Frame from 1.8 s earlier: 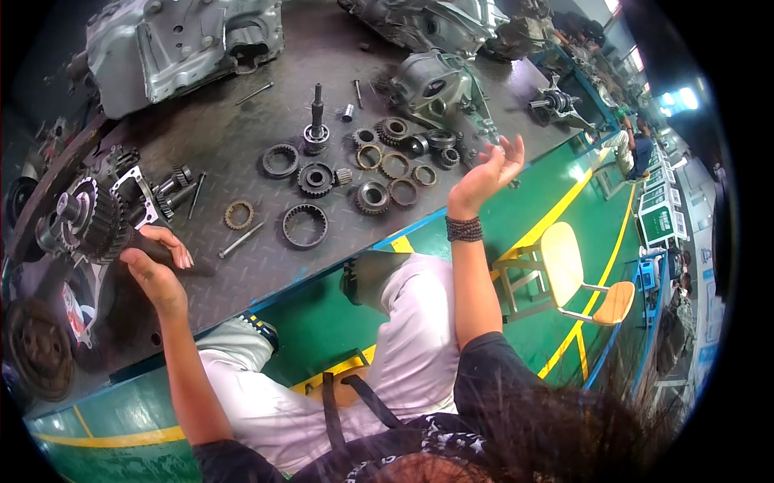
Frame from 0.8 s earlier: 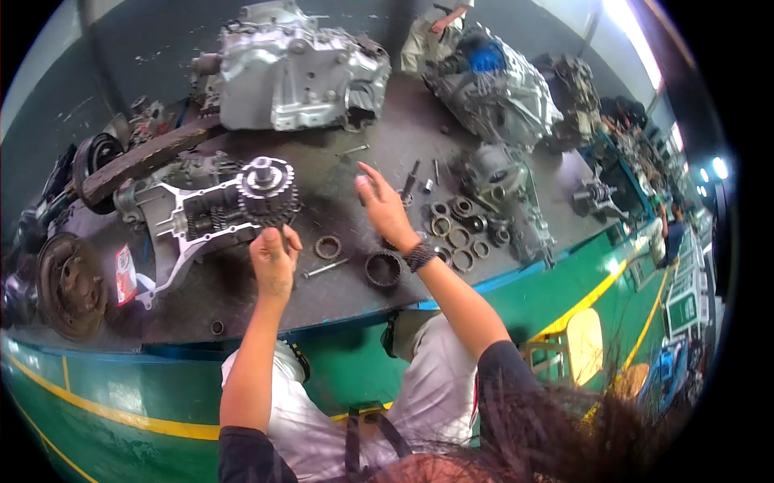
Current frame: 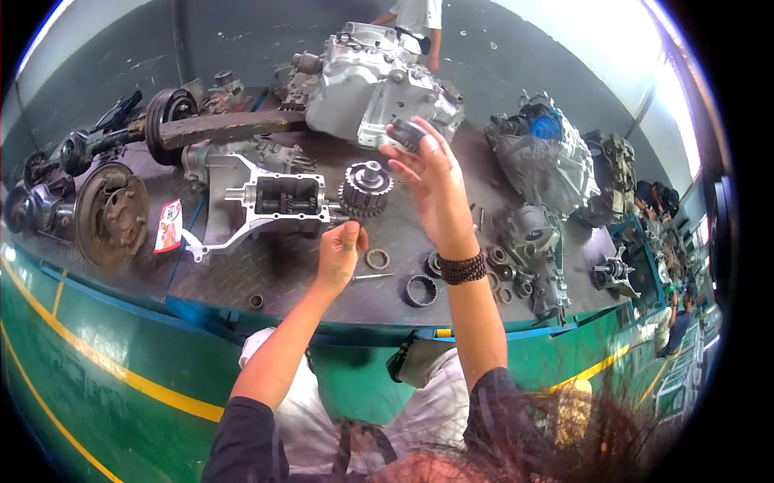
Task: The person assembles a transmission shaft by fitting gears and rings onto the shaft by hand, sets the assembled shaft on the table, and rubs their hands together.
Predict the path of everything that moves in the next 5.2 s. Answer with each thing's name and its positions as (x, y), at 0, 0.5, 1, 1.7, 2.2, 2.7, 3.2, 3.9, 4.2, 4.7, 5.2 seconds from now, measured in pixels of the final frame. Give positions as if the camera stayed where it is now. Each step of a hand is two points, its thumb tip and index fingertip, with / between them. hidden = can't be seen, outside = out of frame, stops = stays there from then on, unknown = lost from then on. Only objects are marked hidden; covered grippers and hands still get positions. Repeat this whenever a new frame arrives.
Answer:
long transmission shaft with gears: (364, 198) (358, 202) (354, 199) (352, 214) (352, 202) (359, 206) stops
dark steel synchronizer sleeve: (408, 136) (374, 171) (370, 169) (362, 181) (426, 149) (402, 244) stops
brass toothed synchronizer ring: (377, 258) (377, 258) (377, 258) (377, 258) (377, 258) (377, 258) (382, 251) (378, 185) (372, 187) stops
left hand: (353, 217)/(362, 245) (356, 216)/(364, 245) (356, 216)/(365, 227) (381, 211)/(321, 178) (374, 213)/(315, 176) (381, 216)/(327, 171) (385, 218)/(338, 174) (394, 220)/(349, 178) (389, 220)/(347, 177) (385, 216)/(346, 177) (384, 214)/(345, 176)
right hand: (426, 140)/(407, 120) (357, 191)/(371, 140) (352, 185)/(367, 141) (339, 192)/(372, 149) (394, 162)/(418, 125) (394, 253)/(403, 226) (376, 253)/(379, 231) (381, 203)/(375, 156) (379, 204)/(371, 157) (379, 199)/(367, 151) (382, 190)/(379, 144)

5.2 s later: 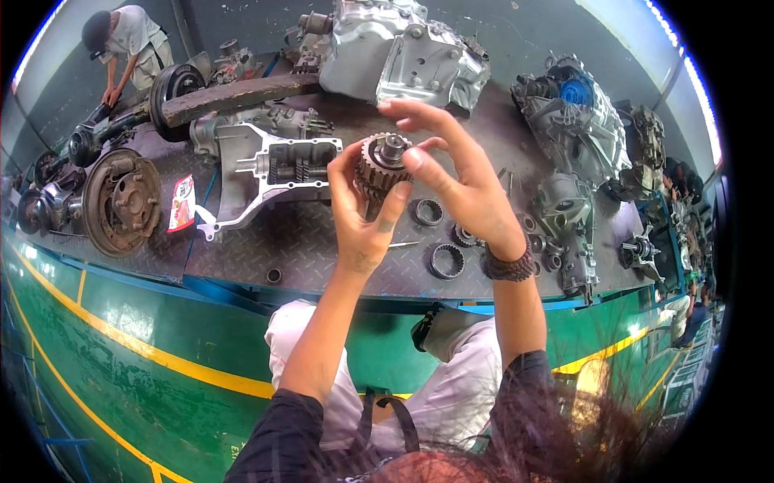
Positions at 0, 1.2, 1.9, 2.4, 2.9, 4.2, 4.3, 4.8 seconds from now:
long transmission shaft with gears: (380, 174) (379, 170) (381, 174) (370, 186) (371, 189) (329, 170) (322, 162) (326, 148)
dark steel synchronizer sleeve: (427, 213) (428, 210) (426, 108) (392, 150) (391, 156) (348, 165) (354, 155) (357, 141)
left hand: (407, 183)/(362, 140) (404, 180)/(353, 129) (409, 185)/(357, 130) (407, 189)/(354, 140) (399, 192)/(363, 145) (339, 184)/(319, 159) (321, 174)/(306, 152) (327, 171)/(310, 146)
right hand: (404, 157)/(399, 104) (421, 214)/(427, 181) (427, 126)/(414, 78) (381, 179)/(367, 114) (387, 191)/(364, 125) (343, 182)/(344, 130) (340, 184)/(348, 131) (335, 170)/(363, 121)

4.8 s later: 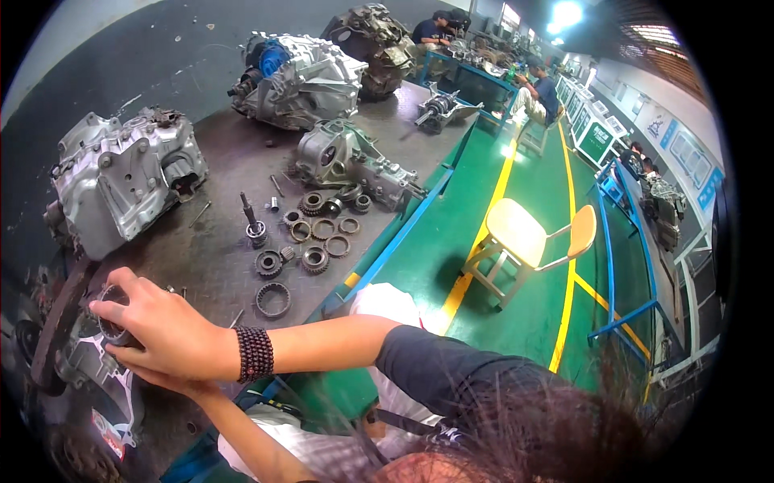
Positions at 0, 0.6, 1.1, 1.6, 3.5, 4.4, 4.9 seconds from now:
long transmission shaft with gears: (117, 324) (143, 318) (151, 312) (148, 309) (144, 281) (150, 287) (158, 284)
dark steel synchronizer sleeve: (112, 314) (131, 317) (141, 315) (140, 312) (130, 280) (133, 291) (140, 292)
brass toothed synchronizer ring: hidden hidden (142, 298) (141, 297) (129, 259) (137, 267) (148, 263)
left hand: (128, 342)/(113, 329) (162, 329)/(117, 319) (188, 310)/(112, 313) (189, 309)/(114, 310) (157, 285)/(156, 285) (166, 291)/(158, 288) (176, 291)/(155, 285)
right hand: (120, 348)/(102, 300) (129, 340)/(116, 291) (135, 345)/(121, 287) (144, 349)/(114, 288) (136, 275)/(128, 241) (137, 305)/(117, 275) (138, 310)/(121, 282)

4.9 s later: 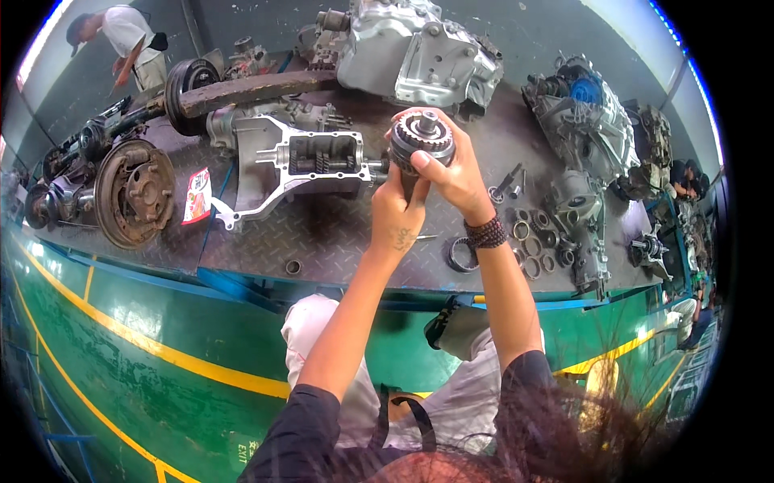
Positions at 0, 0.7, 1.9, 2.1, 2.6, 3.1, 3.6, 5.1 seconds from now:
long transmission shaft with gears: (416, 152) (429, 157) (423, 155) (421, 155) (390, 161) (402, 159) (405, 163) (401, 151)
dark steel synchronizer sleeve: (421, 142) (435, 148) (427, 147) (427, 149) (390, 152) (403, 152) (407, 155) (404, 141)
brass toothed synchronizer ring: (424, 130) (439, 138) (430, 138) (430, 138) (391, 135) (404, 137) (409, 144) hidden
short input shaft with bearing: (502, 188) (502, 188) (502, 188) (502, 188) (502, 188) (509, 167) (469, 75) (419, 83)
left hand: (428, 172)/(409, 149) (436, 176)/(419, 164) (432, 177)/(416, 167) (433, 176)/(418, 171) (411, 174)/(408, 178) (417, 174)/(413, 176) (425, 174)/(411, 175) (425, 163)/(409, 180)
right hand: (409, 151)/(404, 119) (426, 161)/(413, 121) (416, 170)/(404, 118) (416, 176)/(410, 106) (548, 155)/(547, 146) (511, 145)/(506, 144) outside/(440, 3) (420, 91)/(417, 47)

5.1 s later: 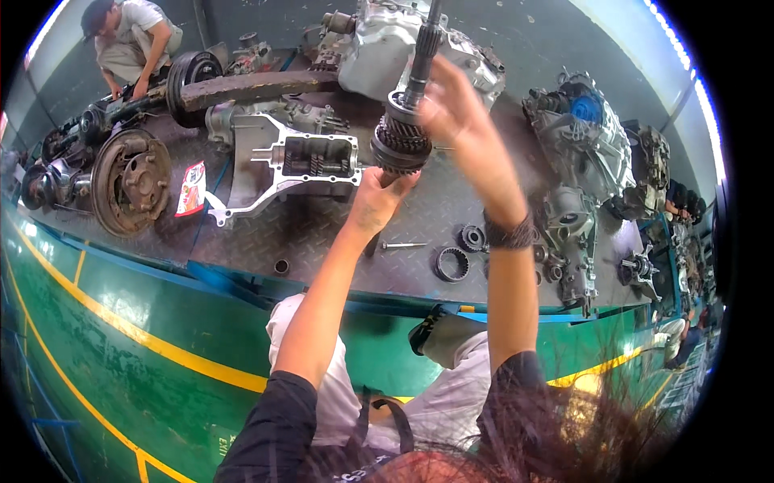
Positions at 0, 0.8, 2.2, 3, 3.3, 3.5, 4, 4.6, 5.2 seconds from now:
long transmission shaft with gears: (397, 157) (410, 159) (411, 181) (487, 222) (457, 218) (469, 211) (410, 211) (400, 216) (399, 214)
dark steel synchronizer sleeve: (400, 147) (427, 142) (405, 172) (444, 198) (428, 199) (454, 201) (433, 199) (426, 215) (424, 213)
short input shaft with bearing: (411, 99) (432, 106) (427, 133) (533, 209) (511, 208) (515, 199) (463, 184) (445, 209) (443, 208)
left hand: (420, 171)/(403, 187) (445, 182)/(443, 164) (411, 194)/(407, 204) (383, 206)/(376, 201) (358, 203)/(353, 189) (397, 220)/(383, 207) (390, 224)/(376, 226) (399, 222)/(367, 225) (395, 218)/(366, 220)
right hand: (418, 100)/(420, 56) (427, 165)/(421, 138) (463, 114)/(446, 97) (518, 162)/(533, 162) (490, 173)/(495, 170) (502, 172)/(506, 174) (462, 175)/(453, 166) (449, 212)/(432, 195) (444, 215)/(427, 192)

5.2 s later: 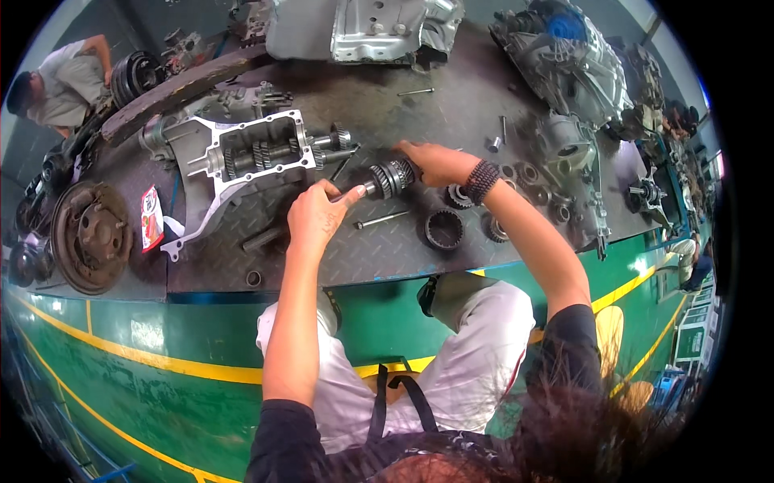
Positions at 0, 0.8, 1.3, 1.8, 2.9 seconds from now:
long transmission shaft with gears: (363, 191) (291, 244) stops
short input shaft with bearing: (415, 170) (430, 199) (430, 199) (430, 199) hidden
left hand: (364, 190)/(334, 198) (283, 166)/(351, 138) (294, 206)/(378, 145) (484, 298)/(509, 242) (344, 181)/(313, 135)
right hand: (422, 170)/(397, 148) (392, 235)/(398, 177) (404, 234)/(422, 160) (484, 161)/(442, 116) (506, 145)/(391, 152)

